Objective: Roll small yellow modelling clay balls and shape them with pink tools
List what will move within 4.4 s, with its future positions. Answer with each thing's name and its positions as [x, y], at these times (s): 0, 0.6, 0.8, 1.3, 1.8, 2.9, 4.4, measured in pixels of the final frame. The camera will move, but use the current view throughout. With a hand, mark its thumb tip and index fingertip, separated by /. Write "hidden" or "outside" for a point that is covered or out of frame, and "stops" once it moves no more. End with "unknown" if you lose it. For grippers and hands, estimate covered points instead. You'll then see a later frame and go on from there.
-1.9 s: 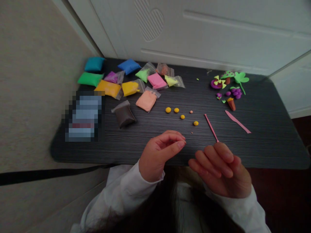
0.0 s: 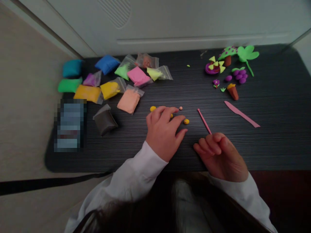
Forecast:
small yellow clay ball with a face: [187, 121] [187, 121] [187, 122] [195, 131] [201, 183] outside [175, 220]
left hand: [184, 129]/[184, 119] [186, 128]/[188, 121] [186, 125]/[189, 122] [193, 133]/[196, 129] [203, 194]/[203, 173] outside unknown
right hand: [223, 137]/[218, 141] [225, 136]/[220, 143] [225, 136]/[219, 142] [224, 140]/[219, 139] [225, 192]/[217, 179] outside unknown

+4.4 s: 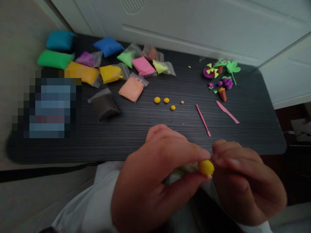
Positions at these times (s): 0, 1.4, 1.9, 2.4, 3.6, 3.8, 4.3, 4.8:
small yellow clay ball with a face: [206, 168] [204, 175] [204, 177] [201, 175] [197, 170] [197, 167] [193, 136] [187, 120]
left hand: [204, 176]/[218, 162] [211, 188]/[213, 178] [213, 183]/[218, 181] [213, 184]/[220, 179] [201, 194]/[195, 163] [193, 178]/[195, 156] [173, 143]/[176, 134] [167, 124]/[168, 122]

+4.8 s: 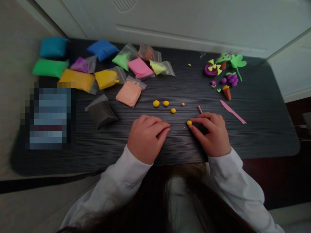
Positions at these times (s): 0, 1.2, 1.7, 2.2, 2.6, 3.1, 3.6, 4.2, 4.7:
left hand: [168, 129]/[168, 126] [184, 138]/[186, 140] [195, 155]/[196, 159] [194, 153]/[194, 157] [193, 152]/[193, 156] [195, 162]/[197, 167] [193, 165]/[195, 171] [172, 131]/[172, 132] [177, 131]/[177, 127]
right hand: [192, 127]/[191, 122] [203, 144]/[203, 134] [198, 159]/[197, 155] [201, 158]/[199, 155] [200, 163]/[203, 162] [205, 161]/[206, 160] [236, 188]/[227, 186] [253, 194]/[248, 192] [240, 164]/[235, 162]

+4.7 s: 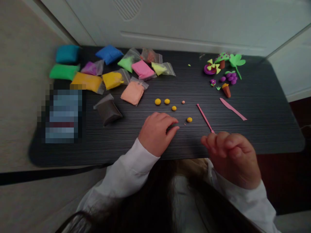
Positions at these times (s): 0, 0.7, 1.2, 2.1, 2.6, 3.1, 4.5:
small yellow clay ball with a face: [190, 120] [191, 119] [200, 132] [199, 163] hidden hidden [190, 145]
left hand: [178, 127]/[178, 123] [191, 122]/[191, 119] [201, 138]/[202, 130] [199, 165]/[213, 168] [196, 175]/[211, 165] [194, 178]/[208, 163] [188, 145]/[189, 142]
right hand: [235, 151]/[230, 149] [247, 146]/[240, 145] [257, 155]/[246, 155] [211, 186]/[206, 168] [209, 185]/[201, 166] [205, 185]/[202, 168] [204, 152]/[206, 146]

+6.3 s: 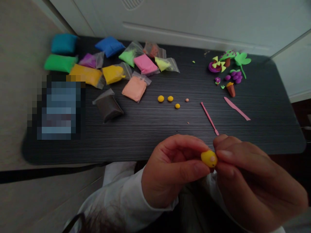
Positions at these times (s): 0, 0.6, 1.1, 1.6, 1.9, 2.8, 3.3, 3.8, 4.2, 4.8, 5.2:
small yellow clay ball with a face: [209, 159] [207, 157] [209, 158] [209, 158] [209, 158] [208, 158] [208, 158] [205, 155] [207, 153] [183, 132] [159, 119]
left hand: [213, 171]/[205, 150] [211, 170]/[203, 149] [210, 171]/[204, 150] [212, 171]/[203, 149] [211, 171]/[206, 150] [211, 172]/[203, 149] [211, 171]/[203, 150] [207, 166]/[203, 148] [207, 161]/[202, 146] [181, 134]/[182, 128] [157, 120]/[156, 115]
right hand: [216, 173]/[224, 153] [216, 172]/[219, 151] [211, 174]/[216, 150] [212, 172]/[214, 151] [212, 172]/[214, 150] [210, 170]/[208, 149] [209, 174]/[209, 151] unknown

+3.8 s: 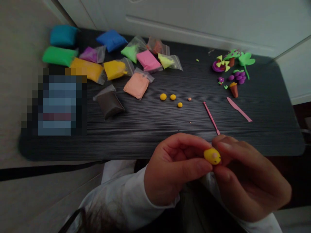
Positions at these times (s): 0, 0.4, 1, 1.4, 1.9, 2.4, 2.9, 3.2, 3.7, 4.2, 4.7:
small yellow clay ball with a face: [212, 156] [213, 154] [188, 132] [162, 117] [158, 117] [162, 120] [179, 131] [181, 131] [179, 133] [181, 130] [182, 130]
left hand: [213, 168]/[210, 149] [213, 163]/[208, 146] [185, 134]/[186, 127] [159, 118]/[159, 113] [155, 114]/[158, 114] [160, 115]/[165, 121] [179, 122]/[183, 131] [179, 123]/[185, 131] [179, 123]/[184, 135] [180, 139]/[178, 125] [179, 135]/[177, 125]

